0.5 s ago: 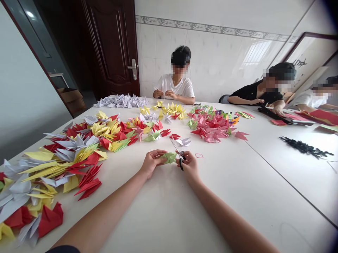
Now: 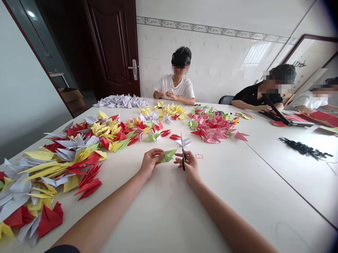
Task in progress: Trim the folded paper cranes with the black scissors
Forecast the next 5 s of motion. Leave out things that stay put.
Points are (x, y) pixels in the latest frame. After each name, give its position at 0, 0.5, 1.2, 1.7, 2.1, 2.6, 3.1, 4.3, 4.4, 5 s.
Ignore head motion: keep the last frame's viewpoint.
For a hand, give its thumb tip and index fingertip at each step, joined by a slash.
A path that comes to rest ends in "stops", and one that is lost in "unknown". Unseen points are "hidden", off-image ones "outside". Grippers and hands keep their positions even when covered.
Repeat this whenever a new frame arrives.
black-handled scissors: (183, 155) (187, 154) (182, 156) (180, 156) (184, 156) (185, 157) (188, 156) (169, 164) stops
green paper crane: (168, 155) (167, 154) (166, 156) (163, 153) (171, 163) (171, 165) (165, 157) (154, 150) stops
left hand: (166, 154)/(163, 152) (165, 152)/(162, 152) (167, 156)/(166, 156) (164, 152)/(163, 153) (174, 164)/(172, 162) (172, 160)/(170, 165) (164, 153)/(164, 153) (154, 151)/(154, 147) (154, 150)/(153, 146) (151, 151)/(152, 146)
right hand: (176, 157)/(182, 158) (177, 158)/(182, 157) (174, 163)/(179, 159) (173, 160)/(178, 162) (174, 161)/(179, 160) (174, 163)/(180, 161) (176, 159)/(182, 156) (166, 169)/(175, 173) stops

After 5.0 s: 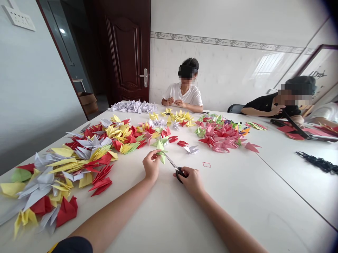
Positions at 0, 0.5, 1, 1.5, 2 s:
black-handled scissors: (177, 169) (177, 167) (179, 166) (186, 161) (182, 164)
right hand: (175, 173)/(181, 178) (177, 172)/(180, 172) (178, 170)/(181, 173) (184, 167)/(186, 163) (184, 171)/(182, 168)

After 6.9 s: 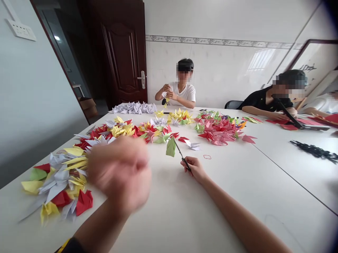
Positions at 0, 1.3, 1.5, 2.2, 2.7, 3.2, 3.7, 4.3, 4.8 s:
black-handled scissors: (183, 158) (190, 153) (193, 151) (188, 157) (197, 153) (200, 153) (205, 152) (193, 154) (195, 153)
green paper crane: (171, 148) (173, 148) (176, 149) (183, 156) (184, 154) (183, 155) (190, 151) (182, 153) (184, 155)
left hand: (126, 189)/(139, 179) (175, 146)/(173, 148) (177, 151)/(178, 148) (180, 153)/(181, 147) (181, 156)/(180, 148) (179, 155)/(180, 152) (172, 144)/(170, 138) (184, 154)/(186, 150) (186, 154)/(183, 155)
right hand: (180, 162)/(185, 167) (183, 158)/(188, 161) (184, 156)/(188, 157) (181, 163)/(184, 154) (189, 155)/(191, 153) (191, 154)/(194, 155) (195, 151)/(199, 154) (186, 156)/(189, 157) (186, 155)/(190, 156)

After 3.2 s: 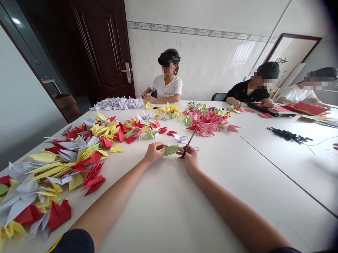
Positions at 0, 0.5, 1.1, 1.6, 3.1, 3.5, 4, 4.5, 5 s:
black-handled scissors: (187, 146) (192, 145) (180, 149) (182, 147) (186, 145) (176, 151) (182, 147) (179, 148) (177, 149)
green paper crane: (171, 150) (178, 146) (169, 148) (171, 150) (165, 146) (159, 140) (164, 145) (167, 145) (167, 146)
left hand: (166, 151)/(168, 147) (159, 140)/(157, 134) (172, 149)/(174, 145) (173, 149)/(171, 150) (167, 148)/(169, 145) (164, 144)/(160, 143) (165, 150)/(164, 148) (165, 150)/(167, 149) (164, 150)/(167, 148)
right hand: (179, 148)/(182, 149) (182, 145)/(186, 148) (173, 151)/(177, 151) (174, 150)/(177, 151) (179, 145)/(177, 147) (168, 156)/(174, 159) (172, 152)/(174, 150) stops

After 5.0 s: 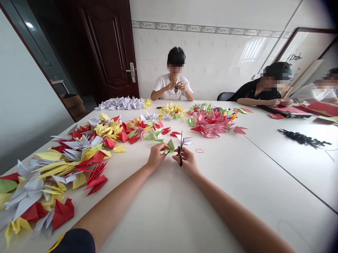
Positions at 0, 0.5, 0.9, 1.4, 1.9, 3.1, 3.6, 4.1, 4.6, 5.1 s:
black-handled scissors: (181, 150) (181, 151) (182, 149) (184, 150) (186, 149) stops
green paper crane: (170, 147) (175, 148) (175, 147) (176, 150) stops
left hand: (167, 152)/(170, 150) (174, 155)/(176, 150) (173, 151)/(177, 151) (174, 152)/(176, 153) (173, 151)/(175, 152) (173, 151)/(172, 151) (171, 152)/(171, 154) (171, 152)/(175, 152) stops
right hand: (173, 156)/(175, 152) (175, 153)/(179, 151) (177, 151)/(183, 150) (180, 153)/(186, 153) stops

